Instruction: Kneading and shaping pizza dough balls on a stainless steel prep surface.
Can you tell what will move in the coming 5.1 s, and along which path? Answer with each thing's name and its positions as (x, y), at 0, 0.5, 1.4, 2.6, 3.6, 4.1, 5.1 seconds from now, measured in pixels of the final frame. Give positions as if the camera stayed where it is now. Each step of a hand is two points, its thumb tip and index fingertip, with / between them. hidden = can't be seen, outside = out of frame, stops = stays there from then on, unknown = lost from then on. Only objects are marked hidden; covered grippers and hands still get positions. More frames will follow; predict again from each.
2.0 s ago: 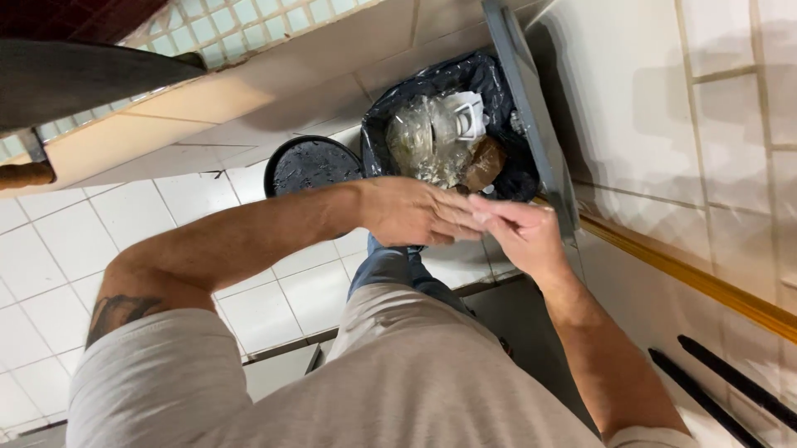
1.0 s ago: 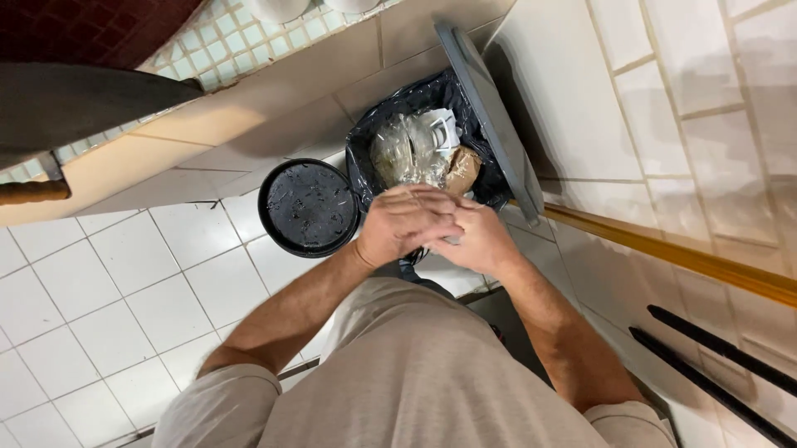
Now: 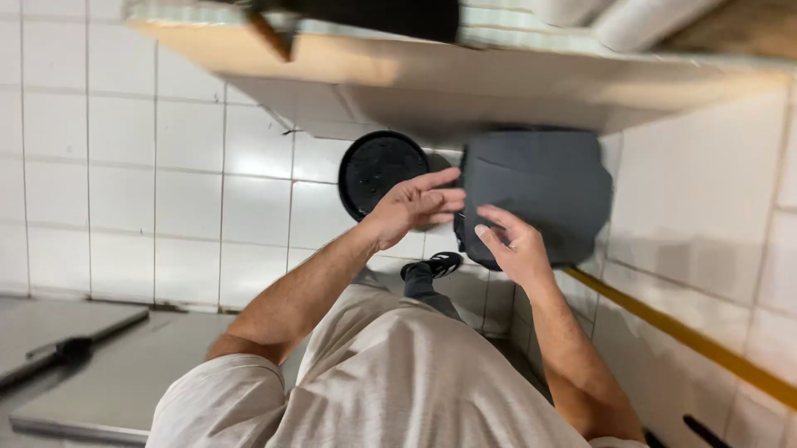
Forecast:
left hand: (433, 187)/(451, 173) (100, 231)/(109, 221) outside outside outside outside outside
right hand: (476, 229)/(477, 208) (196, 179)/(190, 173) outside outside outside outside outside

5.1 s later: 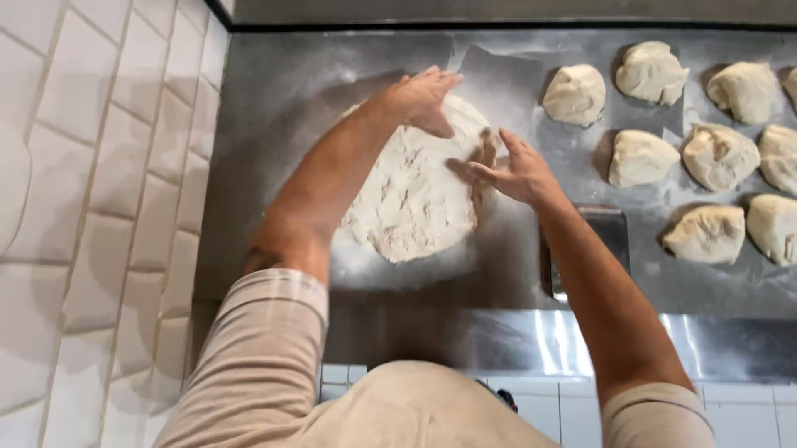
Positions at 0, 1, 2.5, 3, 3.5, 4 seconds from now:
large pizza dough mass: (413, 184) (395, 173) (402, 186) (395, 184) (423, 175) (428, 193)
left hand: (447, 139)/(456, 76) (376, 253)/(377, 224) (386, 231)/(373, 187) (347, 126)/(322, 104) (466, 258)/(482, 221) (426, 262)/(364, 193)
right hand: (473, 171)/(505, 130) (423, 254)/(405, 222) (404, 201)/(399, 159) (417, 175)/(442, 137) (478, 145)/(469, 138) (458, 160)/(448, 116)

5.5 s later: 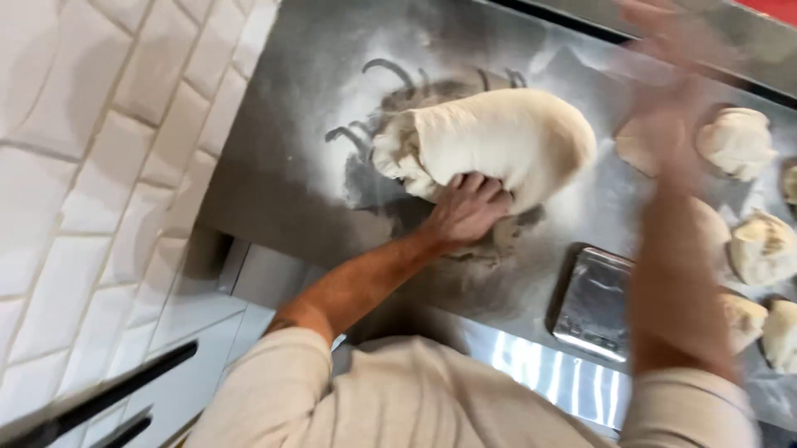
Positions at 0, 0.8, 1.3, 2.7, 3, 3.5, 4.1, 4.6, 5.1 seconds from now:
large pizza dough mass: (488, 144) (482, 156) (517, 163) (538, 190) (527, 182) (472, 110) (484, 152) (488, 152) (475, 166)
left hand: (483, 228)/(504, 210) (497, 77)/(492, 51) (510, 259)/(530, 236) (522, 177)/(531, 122) (557, 118)/(565, 78) (472, 169)/(490, 146) (417, 221)/(433, 190) (508, 82)/(500, 34) (490, 199)/(519, 173)
right hand: (499, 162)/(510, 123) (518, 182)/(541, 162) (589, 179)/(589, 160) (577, 216)/(627, 155) (553, 186)/(577, 142) (479, 154)/(503, 126) (498, 180)/(530, 134) (525, 175)/(552, 141) (570, 138)/(573, 119)

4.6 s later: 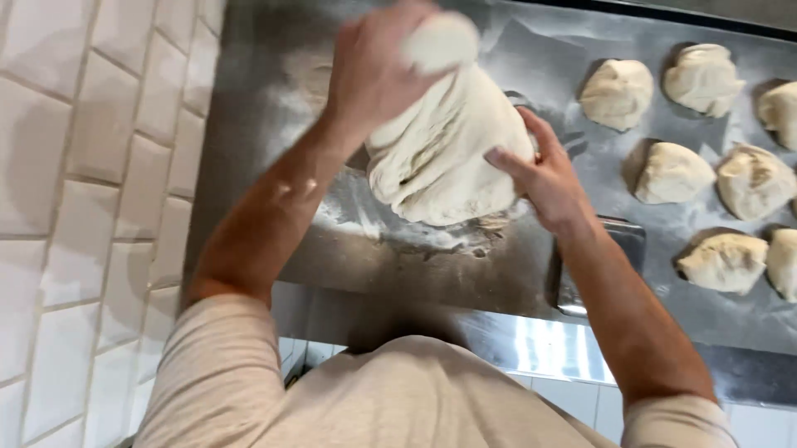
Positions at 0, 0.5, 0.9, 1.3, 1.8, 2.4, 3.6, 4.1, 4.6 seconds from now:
large pizza dough mass: (448, 139) (442, 155) (439, 102) (450, 158) (437, 110) (450, 98) (441, 144) (446, 136) (451, 134)
left hand: (451, 67)/(431, 21) (462, 184)/(484, 154) (458, 183)/(458, 154) (429, 141)/(415, 86) (452, 144)/(463, 124) (432, 195)/(457, 163) (449, 226)/(469, 200) (400, 221)/(412, 189) (443, 73)/(431, 28)
right hand: (488, 155)/(510, 114) (530, 105)/(529, 86) (466, 104)/(477, 63) (477, 175)/(514, 116) (461, 154)/(462, 139) (453, 103)/(473, 56) (523, 164)/(513, 143) (461, 190)/(485, 138) (494, 160)/(518, 132)

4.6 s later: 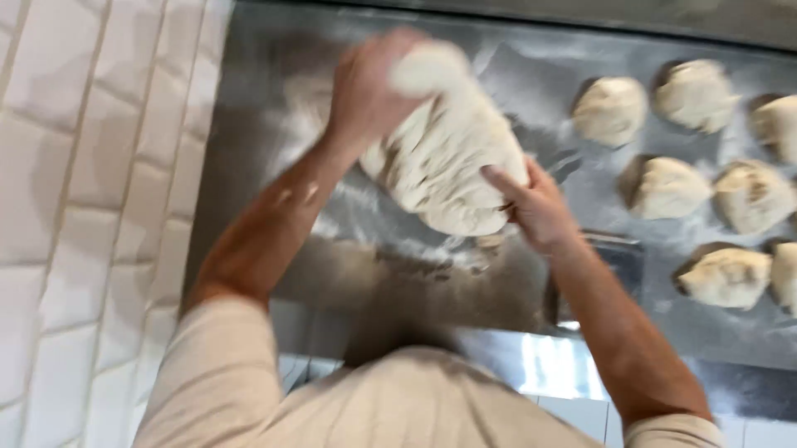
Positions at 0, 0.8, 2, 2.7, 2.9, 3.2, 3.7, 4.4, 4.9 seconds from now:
large pizza dough mass: (446, 147) (463, 130) (424, 218) (451, 178) (441, 176) (407, 199) (407, 199) (422, 190) (434, 189)
left hand: (435, 88)/(421, 45) (451, 178)/(467, 164) (354, 200)/(365, 187) (372, 141)/(413, 126) (338, 141)/(403, 178) (336, 155)/(331, 136) (295, 153)/(314, 148) (350, 140)/(380, 119) (328, 132)/(348, 114)
right hand: (489, 173)/(514, 143) (518, 114)/(517, 66) (513, 155)/(499, 140) (514, 188)/(505, 156) (550, 118)/(526, 93) (488, 238)/(490, 200) (532, 175)/(530, 145) (492, 197)/(493, 161) (522, 190)/(516, 169)

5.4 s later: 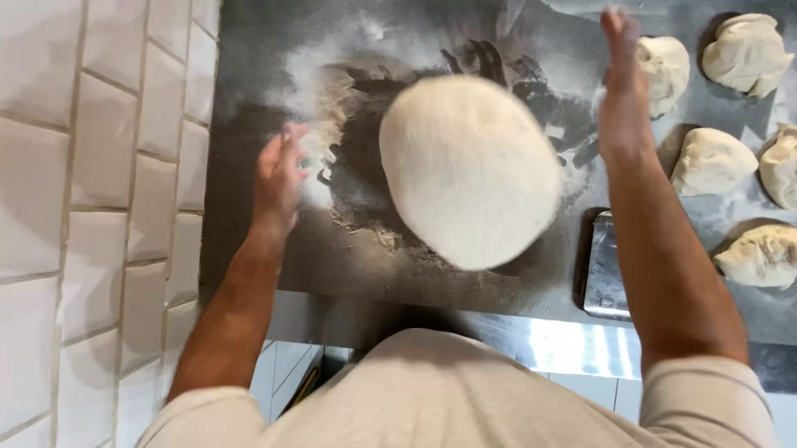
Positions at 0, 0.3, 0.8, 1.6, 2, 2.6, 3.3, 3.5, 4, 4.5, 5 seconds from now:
tiny dough scrap: hidden hidden hidden (451, 378) outside (473, 418) (465, 277) hidden hidden hidden hidden
left hand: (311, 153)/(353, 158) (318, 186)/(339, 177) (271, 273)/(363, 239) outside/(388, 403) outside (481, 420)/(473, 415) (471, 285)/(456, 278) (460, 259)/(441, 236) (404, 274)/(472, 232) (359, 309)/(461, 266) (334, 334)/(446, 271)
right hand: (604, 71)/(582, 23) (484, 146)/(502, 67) (467, 227)/(459, 202) (481, 358)/(431, 365) (489, 441)/outside (612, 415)/(513, 400) (679, 337)/(625, 325) (671, 342)/(626, 329) (575, 342)/(551, 316) (450, 374)/(445, 360) (521, 358)/(508, 334)

